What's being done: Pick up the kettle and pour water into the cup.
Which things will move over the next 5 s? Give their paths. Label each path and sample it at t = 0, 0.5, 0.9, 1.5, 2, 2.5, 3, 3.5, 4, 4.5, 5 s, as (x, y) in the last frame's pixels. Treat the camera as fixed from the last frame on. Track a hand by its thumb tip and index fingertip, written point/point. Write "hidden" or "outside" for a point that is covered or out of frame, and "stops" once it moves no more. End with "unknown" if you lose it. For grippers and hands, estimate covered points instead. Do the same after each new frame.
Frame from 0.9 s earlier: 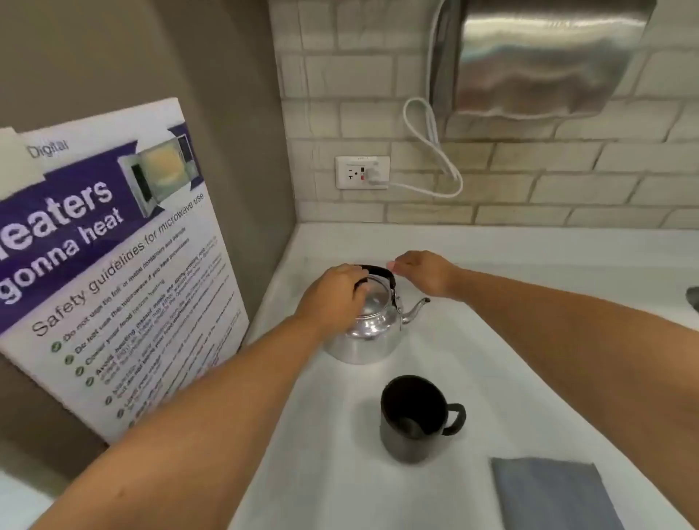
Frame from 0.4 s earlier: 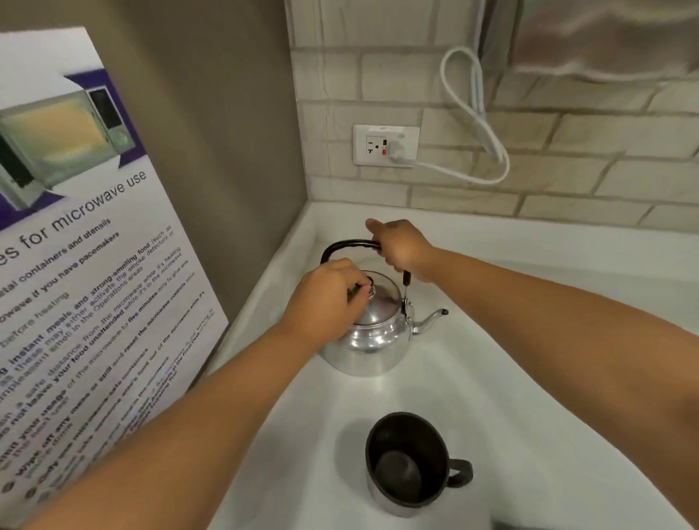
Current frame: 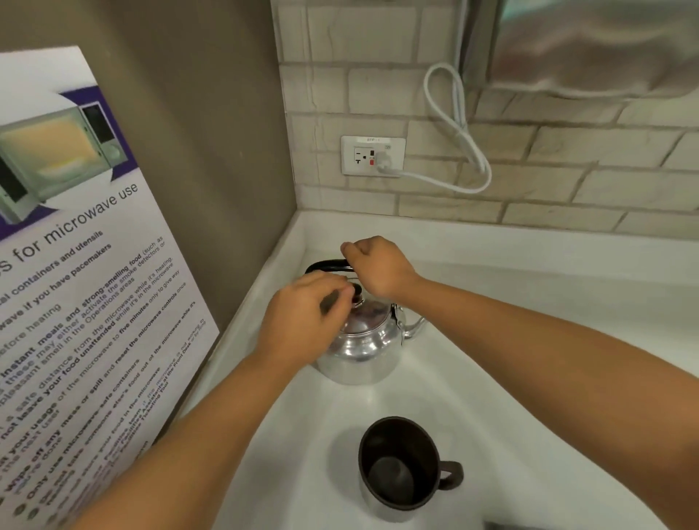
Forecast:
silver kettle with black handle: (360, 340) (289, 345) (252, 443) outside (279, 523) (273, 511) (251, 499) (248, 499) (266, 510) (282, 529) (299, 407)
left hand: (345, 289)/(350, 290) (265, 171)/(256, 241) (247, 238)/(219, 308) (256, 290)/(227, 354) (315, 313)/(288, 358) (351, 297)/(318, 335) (378, 286)/(351, 323) (390, 284)/(368, 312) (370, 298)/(342, 327) (315, 305)/(293, 359) (268, 233)/(238, 272)
right hand: (345, 245)/(367, 266) (311, 176)/(322, 223) (474, 339)/(446, 374) (470, 442)/(467, 467) (472, 432)/(485, 471) (473, 436)/(483, 472) (471, 436)/(482, 469) (473, 437)/(482, 469) (473, 438)/(480, 470) (472, 433)/(483, 473) (470, 355)/(479, 398)

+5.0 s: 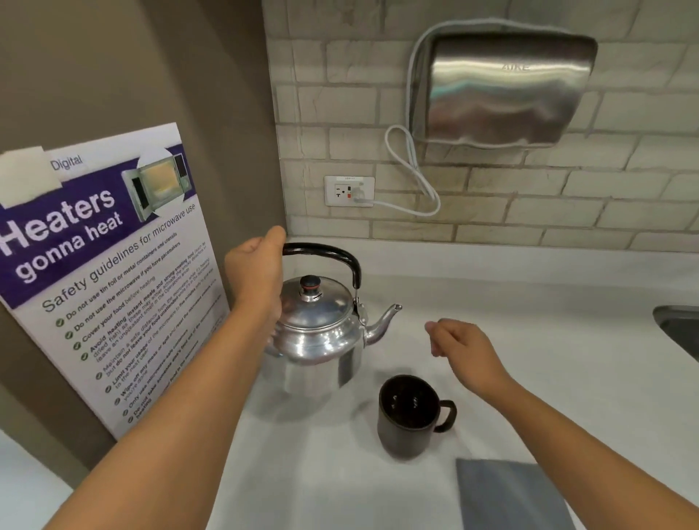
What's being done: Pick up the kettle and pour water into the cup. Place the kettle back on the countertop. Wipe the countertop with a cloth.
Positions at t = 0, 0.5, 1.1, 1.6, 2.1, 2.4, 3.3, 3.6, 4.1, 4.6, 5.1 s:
silver kettle with black handle: (312, 338) (325, 302) (325, 309) (329, 323) stops
gray square cloth: (513, 506) (513, 506) (513, 506) (513, 506) (513, 506) (513, 506) (461, 369) (488, 403) outside (313, 478) (320, 406)
left hand: (282, 237)/(265, 259) (304, 245)/(297, 258) (308, 244)/(306, 270) (323, 262)/(315, 280) (319, 254)/(306, 274) (330, 289)/(313, 284) (350, 448)/(328, 406) (350, 447)/(328, 407) (332, 454)/(323, 421) (328, 476)/(322, 432) (344, 421)/(342, 384)
right hand: (428, 323)/(437, 355) (336, 250)/(350, 264) (337, 257)/(350, 269) (342, 268)/(355, 283) (351, 254)/(363, 269) (432, 294)/(437, 303) (443, 370)/(439, 343) (468, 410)/(461, 374) outside/(383, 509) outside/(345, 473) (433, 500)/(443, 447)

